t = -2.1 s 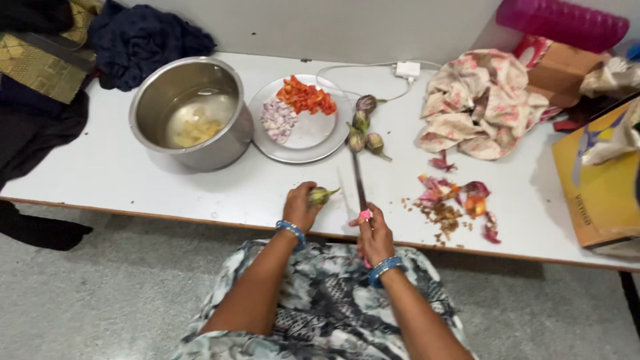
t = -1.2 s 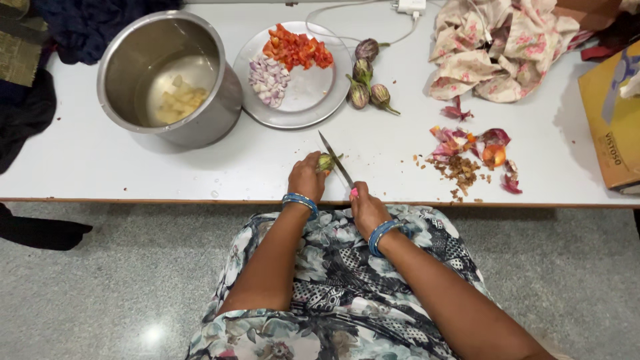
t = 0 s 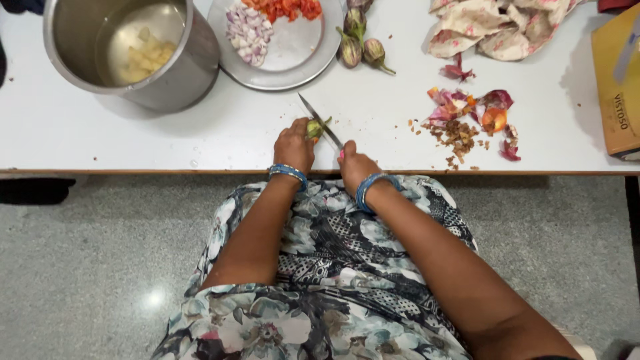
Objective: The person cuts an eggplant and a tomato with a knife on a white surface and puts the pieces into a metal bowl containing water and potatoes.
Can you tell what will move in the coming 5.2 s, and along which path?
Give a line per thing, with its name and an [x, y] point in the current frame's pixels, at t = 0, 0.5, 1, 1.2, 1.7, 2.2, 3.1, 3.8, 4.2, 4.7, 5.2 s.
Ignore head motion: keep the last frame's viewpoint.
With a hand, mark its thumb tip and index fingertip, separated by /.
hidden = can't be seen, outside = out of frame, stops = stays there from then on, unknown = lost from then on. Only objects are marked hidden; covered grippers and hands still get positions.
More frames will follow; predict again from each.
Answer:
knife with pink handle: [331, 135] [322, 123] [324, 127] [328, 134] [333, 142] [338, 154] [389, 145] [316, 140] stops
small green eggplant: [313, 129] [312, 127] [314, 130] [311, 131] [311, 130] [310, 129] [325, 152] [306, 132] stops
left hand: [310, 141]/[308, 121] [309, 138]/[302, 121] [309, 142]/[305, 122] [310, 140]/[302, 120] [309, 139]/[303, 121] [308, 137]/[299, 119] [328, 172]/[320, 140] [316, 141]/[300, 127] [315, 142]/[299, 128] [312, 143]/[300, 126] [307, 141]/[299, 128]
right hand: [338, 158]/[349, 153] [331, 143]/[339, 137] [333, 149]/[342, 143] [339, 157]/[348, 152] [342, 163]/[351, 157] [349, 172]/[355, 171] [375, 167]/[383, 170] [324, 163]/[335, 160] [325, 163]/[338, 160] [328, 161]/[341, 158] [325, 159]/[335, 157]

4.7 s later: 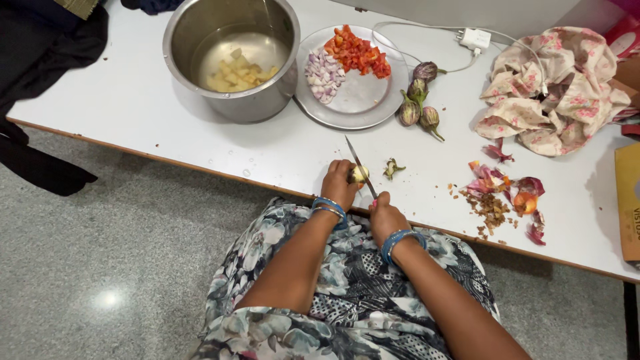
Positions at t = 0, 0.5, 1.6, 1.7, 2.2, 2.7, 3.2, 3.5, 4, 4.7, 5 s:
knife with pink handle: [368, 183] [364, 180] [381, 217] [383, 216] [385, 212] [387, 202] [376, 200] [385, 195] [374, 191] [361, 176] [363, 182]
eggplant half: hidden hidden hidden hidden hidden [374, 171] [395, 175] stops
left hand: [360, 184]/[354, 166] [355, 181]/[351, 167] [350, 178]/[342, 162] [352, 176]/[342, 162] [361, 179]/[357, 158] [349, 186]/[351, 168] [350, 185]/[354, 166] [344, 176]/[346, 158] [353, 176]/[346, 159] stops
right hand: [371, 204]/[383, 203] [369, 201]/[376, 201] [392, 246]/[402, 244] [391, 245]/[402, 243] [392, 239]/[404, 236] [391, 225]/[402, 227] [381, 221]/[390, 223] [389, 219]/[400, 221] [377, 213]/[390, 213] [368, 194]/[375, 194] [373, 202]/[379, 203]

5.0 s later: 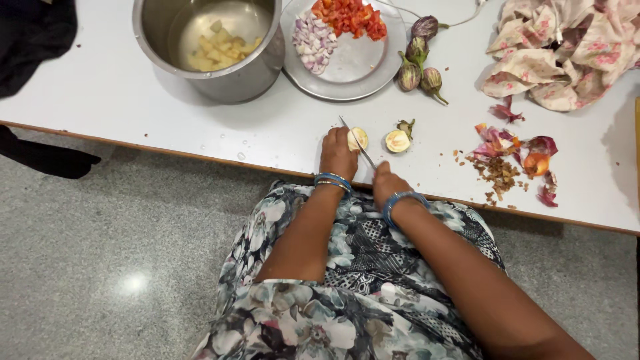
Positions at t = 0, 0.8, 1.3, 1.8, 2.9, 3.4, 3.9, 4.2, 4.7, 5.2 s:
knife with pink handle: [365, 155] [385, 185] [382, 174] [388, 182] [370, 174] [364, 166] [385, 196] [411, 185] [400, 167] [417, 158]
small green eggplant: [357, 139] [361, 152] [361, 151] [358, 155] [353, 153] [356, 151] [347, 145] [333, 138] [333, 139] [274, 55]
left hand: [356, 151]/[348, 129] [358, 157]/[353, 145] [359, 158]/[360, 144] [354, 161]/[355, 149] [347, 157]/[346, 150] [348, 158]/[348, 147] [344, 150]/[335, 143] [334, 142]/[327, 135] [334, 144]/[330, 135] [285, 59]/[260, 48]
right hand: [376, 175]/[383, 175] [394, 212]/[405, 208] [396, 198]/[401, 197] [398, 203]/[405, 202] [376, 194]/[387, 193] [378, 194]/[380, 189] [403, 219]/[405, 221] [408, 210]/[419, 212] [400, 190]/[411, 192] [412, 182]/[421, 184]

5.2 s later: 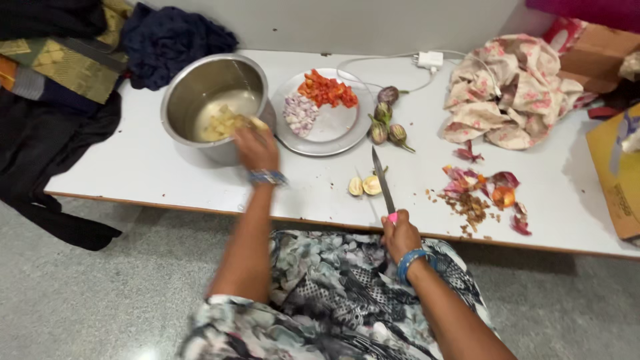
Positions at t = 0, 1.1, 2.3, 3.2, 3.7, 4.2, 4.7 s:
knife with pink handle: [387, 198] [357, 209] [354, 213] [442, 195] [401, 193] [360, 208] [358, 208]
eggplant half: [372, 185] [372, 185] [372, 185] [372, 185] [370, 188] [343, 194] [347, 195]
eggplant wedge: [355, 186] [330, 187] [331, 189] [233, 77] hidden hidden hidden
left hand: [265, 127]/[245, 121] [328, 193]/[322, 184] [327, 196]/[324, 188] [247, 101]/[230, 69] [369, 192]/[366, 177] [340, 195]/[336, 187] [345, 200]/[339, 189]
right hand: [384, 219]/[394, 221] [363, 229]/[375, 229] [364, 233]/[370, 233] [425, 204]/[428, 211] [396, 206]/[399, 212] [368, 228]/[375, 224] [364, 228]/[371, 226]

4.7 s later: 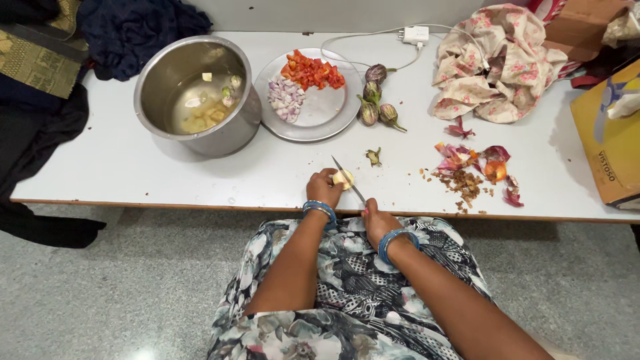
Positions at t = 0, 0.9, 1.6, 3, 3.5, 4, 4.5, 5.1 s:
knife with pink handle: [356, 191] [350, 189] [371, 205] [373, 212] [364, 193] [351, 191] [345, 184] [363, 211]
eggplant half: [343, 179] [344, 180] [351, 182] [338, 183] [339, 180] [337, 177] [338, 176] [328, 171]
left hand: [342, 184]/[335, 173] [346, 188]/[336, 173] [348, 187]/[344, 176] [339, 185]/[333, 177] [335, 182]/[331, 177] [335, 179]/[330, 176] [334, 180]/[331, 173] [326, 177]/[320, 172]
right hand: [364, 211]/[371, 209] [365, 214]/[366, 205] [382, 226]/[388, 223] [391, 239]/[392, 233] [373, 212]/[380, 213] [359, 210]/[369, 210] [364, 209]/[365, 204] [384, 234]/[386, 229]

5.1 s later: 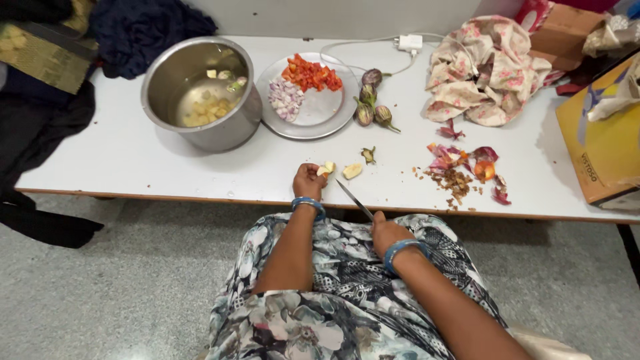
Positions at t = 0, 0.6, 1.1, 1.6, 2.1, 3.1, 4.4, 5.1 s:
knife with pink handle: [360, 205] [401, 173] [401, 167] [394, 169] [383, 167] [394, 167] [355, 179] [367, 197]
eggplant half: [326, 169] [271, 110] [305, 136] [328, 174] [367, 186] hidden hidden hidden
left hand: [325, 174]/[319, 169] [275, 118]/[263, 111] [307, 139]/[305, 131] [323, 173]/[323, 174] [370, 189]/[366, 181] [324, 143]/[329, 143] [344, 176]/[338, 170] [341, 174]/[334, 171]
right hand: [380, 227]/[382, 223] [392, 187]/[399, 191] [392, 179]/[398, 183] [388, 182]/[394, 181] [373, 191]/[380, 184] [386, 181]/[386, 174] [363, 197]/[370, 199] [383, 220]/[385, 213]

